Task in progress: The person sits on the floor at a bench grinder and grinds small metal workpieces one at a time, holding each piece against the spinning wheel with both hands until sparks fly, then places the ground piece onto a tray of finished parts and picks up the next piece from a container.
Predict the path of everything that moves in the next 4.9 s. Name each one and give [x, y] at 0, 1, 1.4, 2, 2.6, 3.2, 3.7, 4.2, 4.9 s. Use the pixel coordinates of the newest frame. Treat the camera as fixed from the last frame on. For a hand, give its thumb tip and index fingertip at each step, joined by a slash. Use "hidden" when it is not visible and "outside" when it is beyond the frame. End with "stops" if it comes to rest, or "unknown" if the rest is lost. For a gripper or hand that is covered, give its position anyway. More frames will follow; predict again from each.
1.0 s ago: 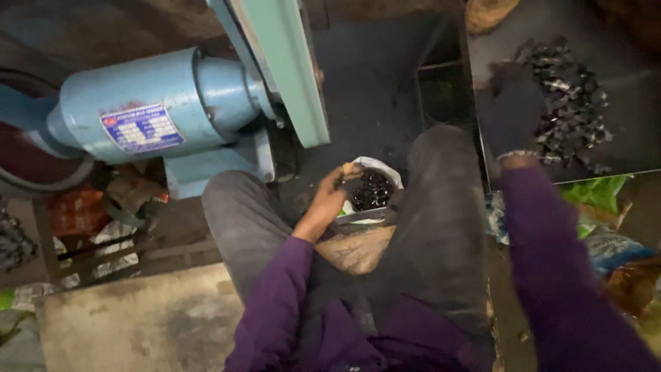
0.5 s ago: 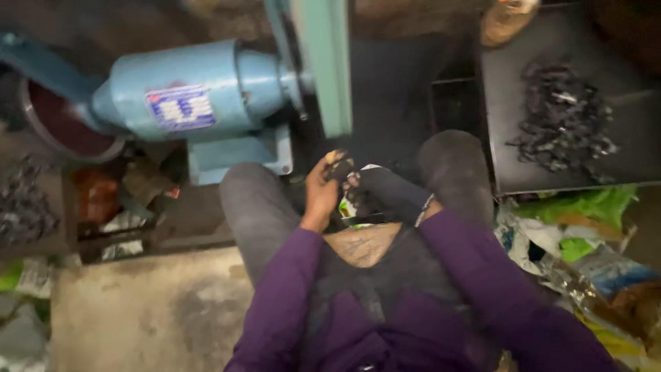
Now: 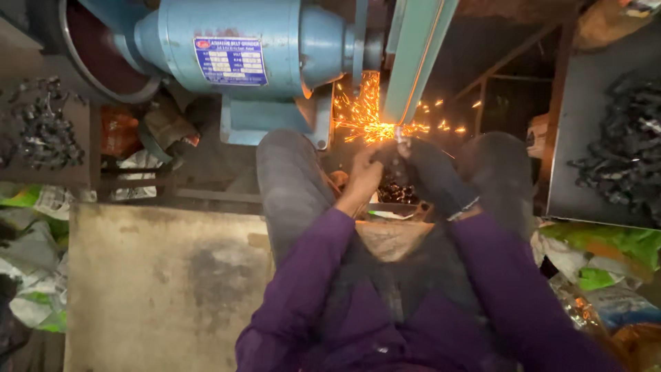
small dark metal workpiece: [399, 134] [399, 144] [409, 125] [394, 136] [402, 132] [462, 145] hidden hidden hidden
small dark metal workpiece: hidden hidden hidden hidden hidden hidden hidden [408, 162] [395, 129]
left hand: [381, 162]/[389, 144] [381, 160]/[389, 139] [400, 150]/[407, 130] [385, 149]/[396, 136] [383, 151]/[392, 131] [407, 217]/[439, 180] [389, 205]/[401, 179] [393, 164]/[406, 153] [379, 155]/[386, 137]
right hand: [402, 144]/[396, 146] [402, 158]/[402, 145] [421, 126]/[409, 134] [392, 154]/[393, 154] [410, 132]/[406, 131] [479, 145]/[472, 135] [612, 86]/[622, 76] [477, 135]/[484, 116] [396, 144]/[391, 151]

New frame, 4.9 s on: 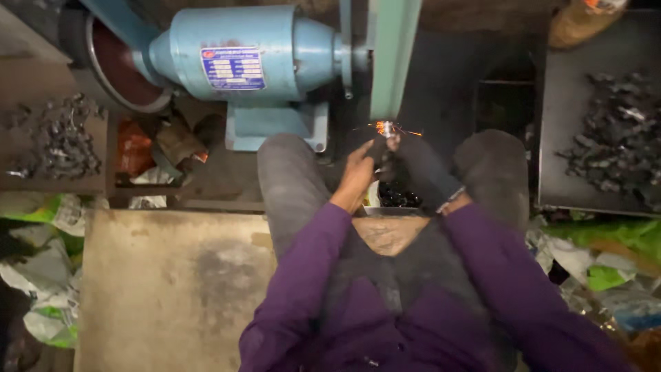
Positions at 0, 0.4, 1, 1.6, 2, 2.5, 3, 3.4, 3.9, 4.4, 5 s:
small dark metal workpiece: [387, 130] [394, 135] [386, 133] [384, 151] [397, 128] [386, 137] [397, 133] [444, 118] [505, 98] [571, 76] [571, 76]
small dark metal workpiece: hidden hidden hidden hidden hidden hidden hidden hidden hidden [381, 159] [395, 136]
left hand: [374, 157]/[380, 140] [378, 163]/[384, 141] [378, 144]/[392, 130] [374, 154]/[379, 138] [390, 153]/[395, 131] [382, 146]/[389, 141] [381, 152]/[388, 135] [393, 198]/[411, 178] [395, 192]/[402, 171] [373, 158]/[375, 140] [381, 163]/[391, 143]
right hand: [388, 143]/[384, 150] [393, 147]/[389, 140] [397, 134]/[391, 141] [395, 143]/[389, 147] [405, 134]/[405, 147] [389, 149]/[386, 154] [404, 131]/[396, 133] [488, 119]/[496, 113] [539, 88]/[547, 74] [389, 163]/[381, 169] [397, 145]/[390, 143]

